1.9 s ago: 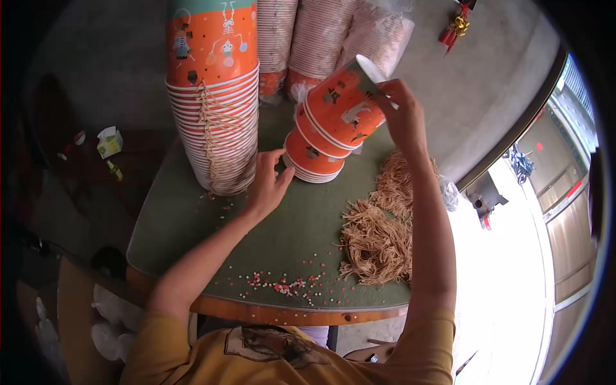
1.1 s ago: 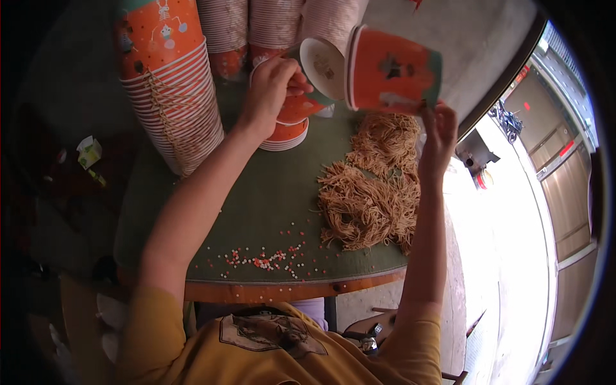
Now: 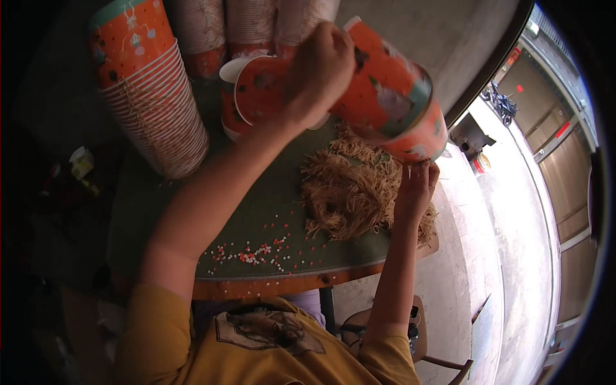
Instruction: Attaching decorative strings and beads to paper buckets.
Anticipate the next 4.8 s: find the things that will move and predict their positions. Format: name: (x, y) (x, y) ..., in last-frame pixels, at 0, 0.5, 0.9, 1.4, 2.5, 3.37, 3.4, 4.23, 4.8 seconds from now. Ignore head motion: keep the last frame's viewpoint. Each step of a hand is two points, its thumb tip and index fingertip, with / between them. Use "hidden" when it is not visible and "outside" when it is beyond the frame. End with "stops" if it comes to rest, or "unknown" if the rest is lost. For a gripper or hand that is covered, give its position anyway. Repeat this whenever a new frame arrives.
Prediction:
orange Halloween paper bucket: (419, 138) (390, 145) stops
orange Halloween paper bucket: (380, 82) (261, 160) (233, 177) (243, 180) (245, 179) (244, 185) (244, 185) (246, 182) (243, 180)
piece of tan twine: hidden hidden hidden hidden (308, 207) (287, 249) (285, 249) (275, 223) (272, 223)
left hand: (344, 33)/(339, 39) (193, 146)/(199, 143) (237, 212)/(235, 207) (262, 230)/(262, 217) (290, 221)/(292, 209) (228, 260)/(226, 253) (225, 260)/(222, 251) (262, 227)/(266, 209) (269, 218)/(262, 217)
right hand: (426, 165)/(426, 159) (405, 179)/(406, 172) (375, 194)/(375, 182) (333, 195)/(333, 190) (319, 207)/(315, 207) (248, 277)/(248, 275) (244, 279)/(244, 276) (278, 228)/(284, 231) (277, 222)/(284, 223)

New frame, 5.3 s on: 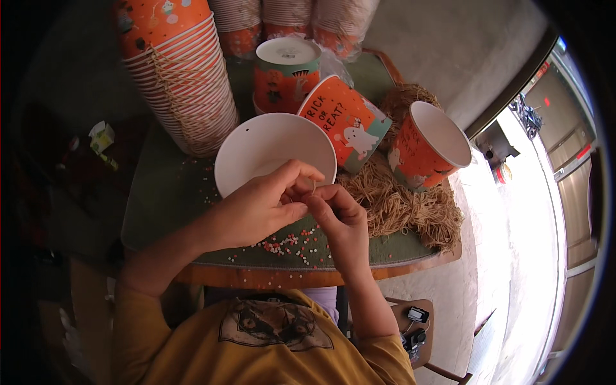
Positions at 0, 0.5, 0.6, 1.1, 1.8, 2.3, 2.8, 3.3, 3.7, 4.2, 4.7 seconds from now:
orange Halloween paper bucket: (275, 162) (273, 166) (268, 166) (275, 171) (280, 172) (279, 173) (280, 173) (282, 176) (278, 184) (272, 177) (272, 178)
piece of tan twine: (314, 188) (314, 201) (303, 207) (327, 196) (320, 211) (332, 203) (320, 209) (318, 215) (321, 217) (326, 210) (322, 209)
left hand: (308, 211)/(320, 181) (315, 195)/(315, 191) (315, 198)/(314, 198) (318, 205)/(322, 209) (324, 200)/(327, 202) (312, 205)/(315, 198) (312, 206)/(314, 189) (313, 215)/(317, 208) (312, 223)/(320, 217) (308, 210)/(309, 199) (314, 215)/(313, 205)
right hand: (313, 198)/(309, 198) (315, 223)/(317, 218) (312, 216)/(304, 210) (352, 170)/(336, 172) (319, 218)/(322, 212) (349, 221)/(348, 204) (324, 216)/(331, 212) (323, 215)/(328, 210) (328, 214)/(328, 207) (333, 220)/(336, 212) (326, 215)/(332, 215)

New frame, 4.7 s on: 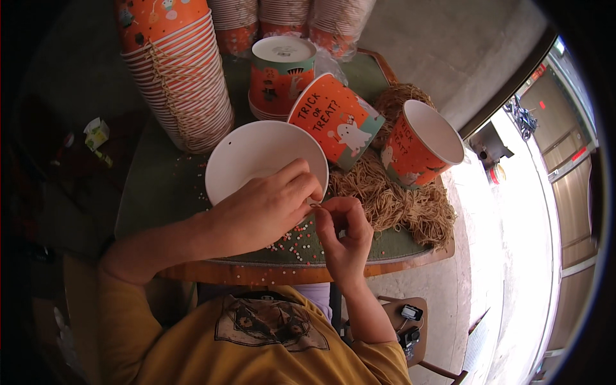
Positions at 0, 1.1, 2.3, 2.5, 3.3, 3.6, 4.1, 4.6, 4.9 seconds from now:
orange Halloween paper bucket: (267, 172) (265, 170) (266, 170) (266, 171) (260, 172) (257, 182) (258, 178) (274, 160) (267, 157)
piece of tan twine: (316, 204) (312, 204) (315, 211) (315, 212) (296, 221) (289, 235) (278, 239) (256, 248) (284, 244)
left hand: (308, 210)/(306, 200) (306, 209)/(306, 197) (302, 208)/(318, 184) (306, 217)/(316, 199) (290, 208)/(295, 197) (252, 235)/(261, 229) (260, 253)/(259, 239) (250, 209)/(255, 211) (239, 197)/(234, 204)
right hand: (319, 210)/(325, 210) (315, 208)/(321, 209) (326, 206)/(321, 210) (328, 206)/(323, 209) (295, 227)/(296, 231) (281, 247)/(277, 246) (269, 257)/(268, 253) (256, 264)/(255, 258) (242, 260)/(241, 252)

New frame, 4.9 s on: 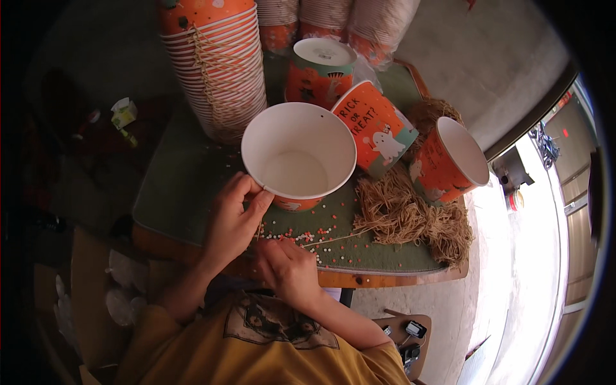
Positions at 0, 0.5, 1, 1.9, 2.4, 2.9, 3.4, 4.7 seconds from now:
orange Halloween paper bucket: (298, 156) (291, 152) (271, 163) (264, 163) stops
piece of tan twine: (306, 244) (274, 250) (305, 164) (321, 172) (321, 173) (316, 178) (318, 175) (303, 177)
left hand: (267, 192)/(262, 198) (315, 220)/(314, 188) (185, 143)/(190, 141) (286, 242)/(297, 249) (274, 253)/(268, 259) (272, 241)/(269, 247) (264, 214)/(267, 204) (289, 202)/(303, 181)
right hand: (261, 255)/(261, 247) (284, 305)/(279, 294) (353, 180)/(343, 195) (342, 201)/(337, 191) (287, 254)/(290, 238) (291, 239)/(297, 239) (290, 219)/(302, 222) (296, 193)/(296, 191)

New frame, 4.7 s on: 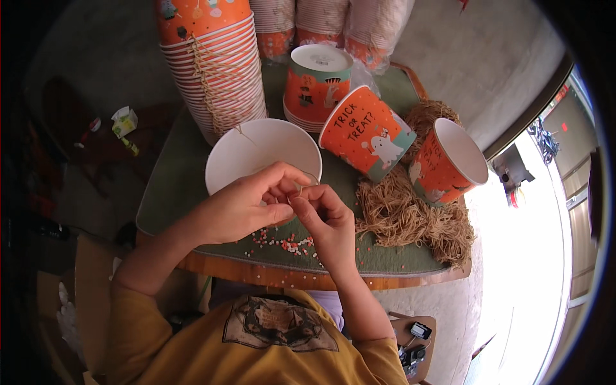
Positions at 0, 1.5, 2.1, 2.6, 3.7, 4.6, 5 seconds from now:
piece of tan twine: (304, 183) (314, 190) (313, 201) (304, 201) (305, 193) (300, 189) (299, 187)
left hand: (291, 207)/(304, 186) (306, 198)/(305, 204) (300, 196)/(307, 205) (295, 209)/(306, 201) (287, 211)/(294, 201) (292, 217)/(290, 210) (290, 216)/(287, 210)
right hand: (298, 198)/(298, 196) (306, 217)/(310, 210) (308, 224)/(301, 209) (310, 219)/(314, 210) (301, 213)/(308, 212) stops

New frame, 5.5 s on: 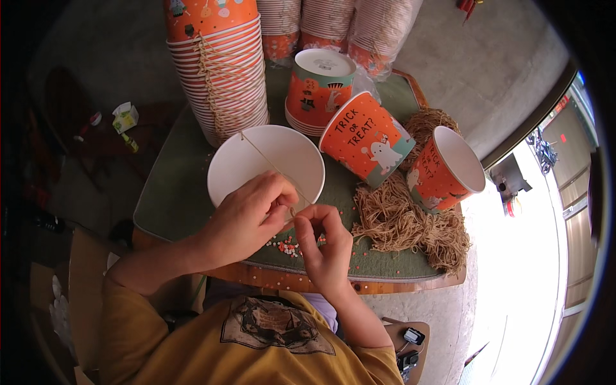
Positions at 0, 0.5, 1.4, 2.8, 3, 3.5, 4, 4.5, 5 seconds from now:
piece of tan twine: (298, 191) (298, 191) (304, 199) (306, 192) (307, 193) (307, 193) (308, 197) (310, 202) (306, 203)
left hand: (283, 213)/(284, 203) (289, 220)/(286, 211) (295, 211)/(293, 197) (297, 207)/(295, 194) (298, 209)/(297, 195) (296, 208)/(296, 195) (301, 213)/(305, 194) (295, 211)/(290, 206) (284, 206)/(286, 205)
right hand: (298, 221)/(303, 218) (298, 218)/(304, 216) (305, 216)/(311, 213) (314, 212)/(307, 209) (308, 212)/(313, 210) (312, 211)/(305, 208) (306, 217)/(308, 210) (310, 223)/(316, 220) (295, 235)/(296, 228)

